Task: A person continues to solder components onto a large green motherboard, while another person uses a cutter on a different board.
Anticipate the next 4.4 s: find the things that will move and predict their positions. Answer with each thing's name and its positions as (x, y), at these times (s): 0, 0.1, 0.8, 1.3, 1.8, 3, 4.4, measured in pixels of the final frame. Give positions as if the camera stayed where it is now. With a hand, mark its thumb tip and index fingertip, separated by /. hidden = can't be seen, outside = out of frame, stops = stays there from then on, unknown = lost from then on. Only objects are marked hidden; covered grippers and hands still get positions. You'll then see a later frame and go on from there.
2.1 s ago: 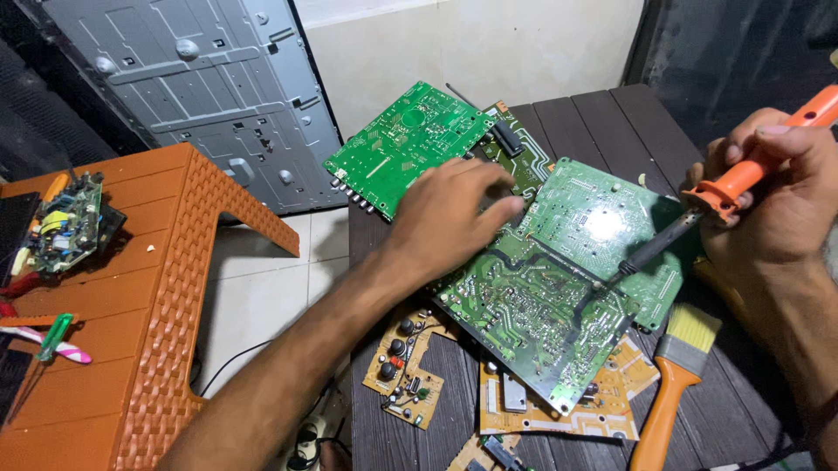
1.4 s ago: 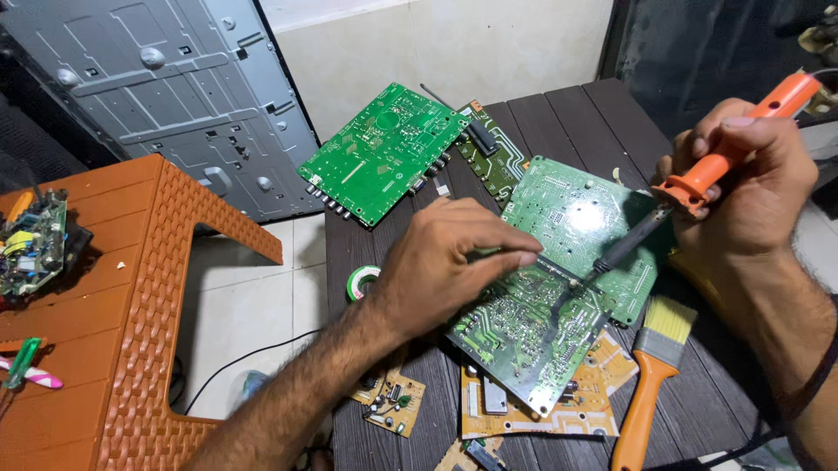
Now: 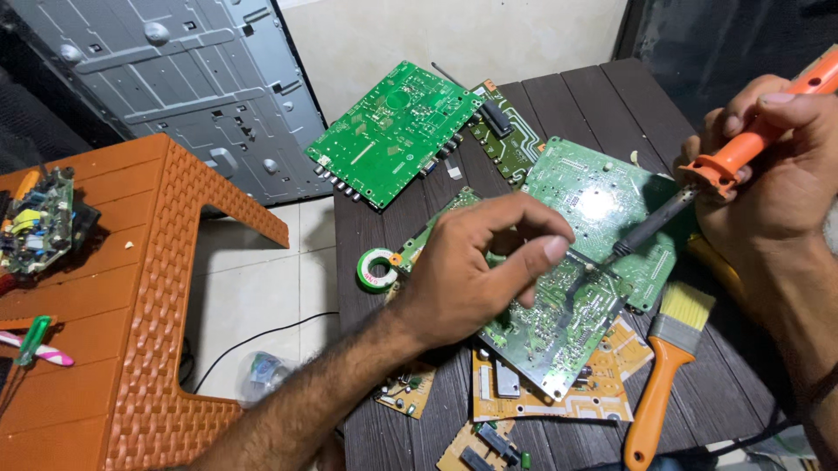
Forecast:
left hand: (560, 247)/(563, 248) (572, 264)/(575, 265) (528, 237)/(535, 232) (526, 269)/(531, 268) (498, 264)/(505, 263) (524, 239)/(526, 239) (483, 205)/(489, 209)
right hand: (773, 98)/(751, 134) (771, 103)/(747, 132) (781, 99)/(753, 136) (764, 105)/(747, 137) (751, 105)/(738, 141) (757, 104)/(737, 145) (744, 110)/(730, 138)

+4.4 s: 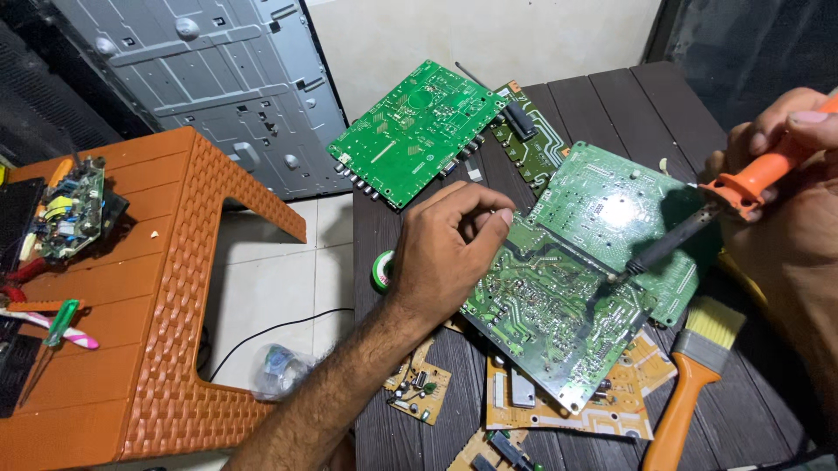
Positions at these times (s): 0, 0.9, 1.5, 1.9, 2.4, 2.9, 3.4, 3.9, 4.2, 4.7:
orange soldering iron: (736, 194) (736, 189) (711, 173) (680, 148) (645, 178) (608, 202) (604, 206) stops
left hand: (505, 211)/(512, 215) (465, 254)/(470, 251) (462, 253)/(465, 255) (468, 259)/(471, 259) (476, 258)/(481, 258) (479, 261)/(484, 263) (477, 258)/(486, 264) (473, 264)/(482, 268) stops
right hand: (791, 121)/(772, 149) (783, 137)/(771, 139) (784, 140)/(758, 134) (762, 80)/(740, 105) (719, 137)/(693, 145) (665, 161)/(652, 168) (661, 162)/(645, 170) (651, 168)/(640, 174) stops

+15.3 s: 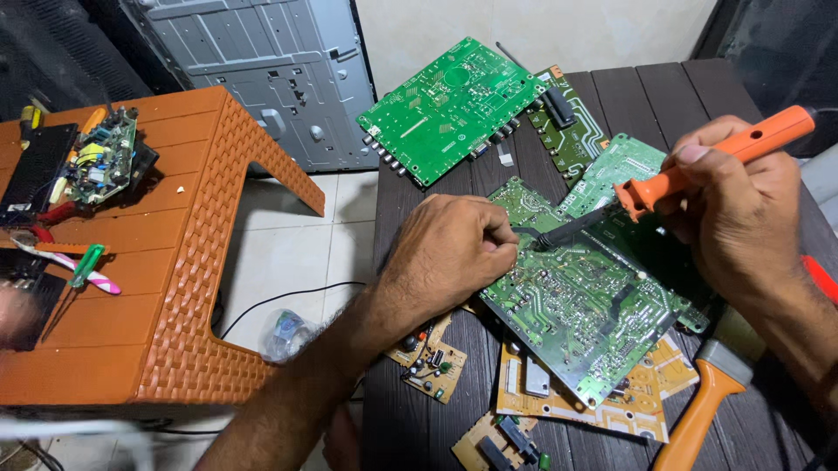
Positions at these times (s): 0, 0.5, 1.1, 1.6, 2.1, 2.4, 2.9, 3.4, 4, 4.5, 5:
orange soldering iron: (635, 196) (637, 196) (652, 184) (638, 193) stops
right hand: (685, 149)/(682, 163) (684, 148)/(683, 164) (709, 141)/(703, 162) (692, 149)/(687, 166) stops

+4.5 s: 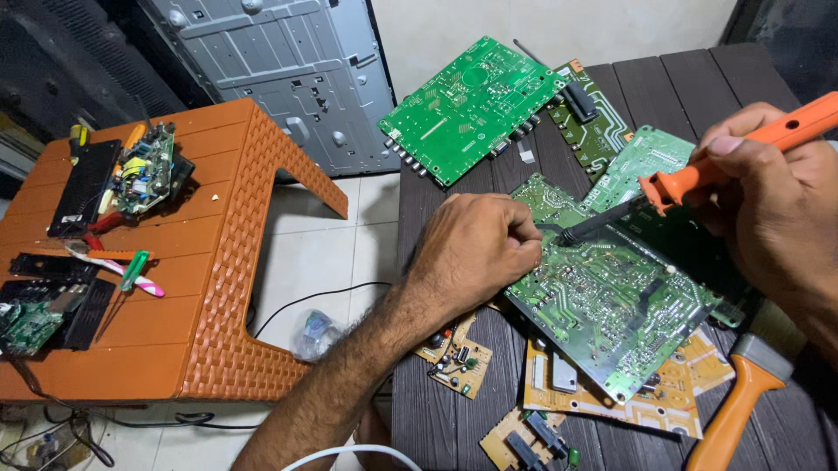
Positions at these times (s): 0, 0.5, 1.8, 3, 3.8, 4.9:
right hand: (718, 144)/(712, 159) (717, 142)/(711, 157) (725, 140)/(722, 153) (712, 136)/(711, 154) (705, 131)/(707, 160) (715, 127)/(712, 150)

